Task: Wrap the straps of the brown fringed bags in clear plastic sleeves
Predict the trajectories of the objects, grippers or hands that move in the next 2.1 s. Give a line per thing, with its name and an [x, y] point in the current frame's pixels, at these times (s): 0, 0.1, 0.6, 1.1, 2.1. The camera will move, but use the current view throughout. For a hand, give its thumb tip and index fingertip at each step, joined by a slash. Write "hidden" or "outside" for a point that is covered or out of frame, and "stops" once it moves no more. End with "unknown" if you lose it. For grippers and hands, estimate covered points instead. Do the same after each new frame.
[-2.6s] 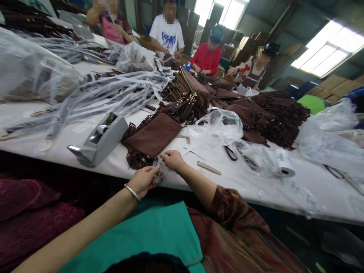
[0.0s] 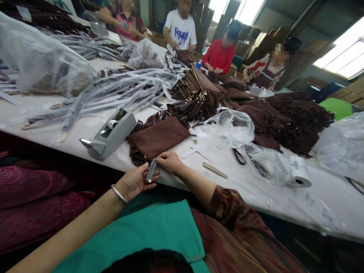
left hand: [150, 165]/[156, 168] [150, 166]/[156, 168] [155, 167]/[154, 172] [152, 172]/[152, 173] [153, 177]/[150, 182]
right hand: [157, 160]/[156, 162] [157, 160]/[156, 162] [160, 164]/[155, 162] [153, 170]/[150, 170] [151, 173]/[150, 173]

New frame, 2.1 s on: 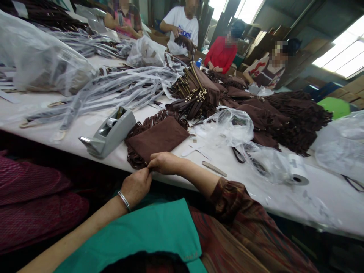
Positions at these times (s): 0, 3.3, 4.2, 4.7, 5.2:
left hand: [153, 175]/[149, 180] [135, 165]/[145, 171] [153, 168]/[154, 172] [152, 168]/[151, 167] [152, 166]/[151, 170]
right hand: [151, 171]/[150, 171] [101, 150]/[102, 154] [154, 165]/[157, 172] [153, 166]/[156, 172] [156, 171]/[155, 174]

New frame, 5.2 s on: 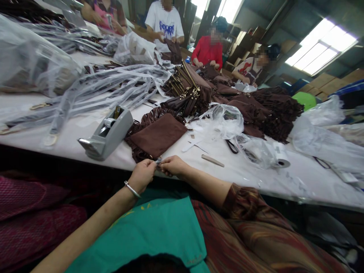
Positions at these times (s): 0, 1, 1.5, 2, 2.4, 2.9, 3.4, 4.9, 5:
right hand: [161, 167]/[160, 169] [166, 158]/[165, 161] [161, 164]/[157, 166] [157, 163]/[156, 164] [157, 161]/[156, 163] [167, 166]/[158, 164] [161, 163]/[159, 168] [181, 144]/[177, 142] [192, 128]/[189, 123]

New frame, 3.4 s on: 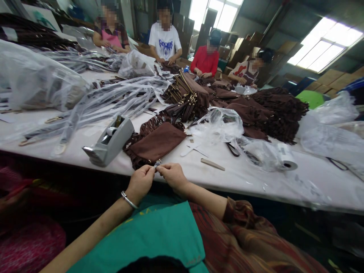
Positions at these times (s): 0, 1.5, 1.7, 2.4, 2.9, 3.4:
brown fringed bag: [156, 143] [157, 141] [159, 140] [176, 72] [175, 129] [173, 130]
right hand: [158, 168]/[156, 173] [178, 149]/[175, 147] [190, 132]/[187, 128] unknown

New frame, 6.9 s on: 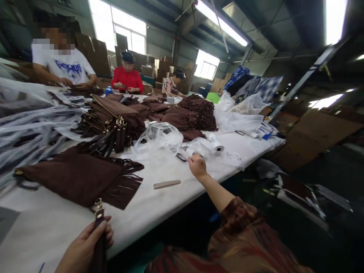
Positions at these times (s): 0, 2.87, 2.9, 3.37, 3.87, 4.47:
brown fringed bag: [77, 178] [67, 193] [65, 191] [71, 186] [70, 187] [55, 197]
long clear plastic sleeve: hidden [109, 214] [109, 212] [111, 213] [109, 203] [87, 230]
left hand: [111, 222]/[109, 218] [106, 235]/[105, 231] [106, 235]/[106, 230] [105, 229]/[104, 230] [103, 234]/[104, 233] [90, 243]/[91, 239]

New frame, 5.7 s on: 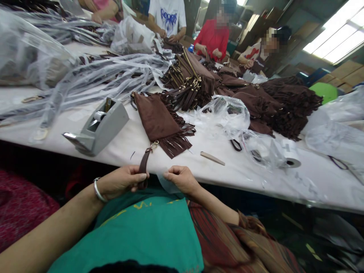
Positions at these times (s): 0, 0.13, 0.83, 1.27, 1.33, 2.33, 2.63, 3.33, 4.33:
long clear plastic sleeve: [167, 182] [164, 181] [156, 180] [156, 183] [156, 182] [149, 178] [138, 178] [135, 184] [137, 173]
left hand: [148, 174]/[148, 176] [148, 158]/[144, 161] [150, 153]/[148, 159] [153, 157]/[152, 157] [153, 158]/[153, 158] [146, 161]/[148, 167] [146, 163]/[145, 169] [132, 165]/[145, 174] [147, 149]/[152, 155]
right hand: [164, 175]/[167, 179] [161, 175]/[166, 179] [153, 172]/[154, 175] [150, 169]/[150, 169] [149, 168]/[148, 168] [146, 150]/[145, 155] [146, 151]/[139, 137] [145, 144]/[144, 144] [147, 150]/[145, 147]

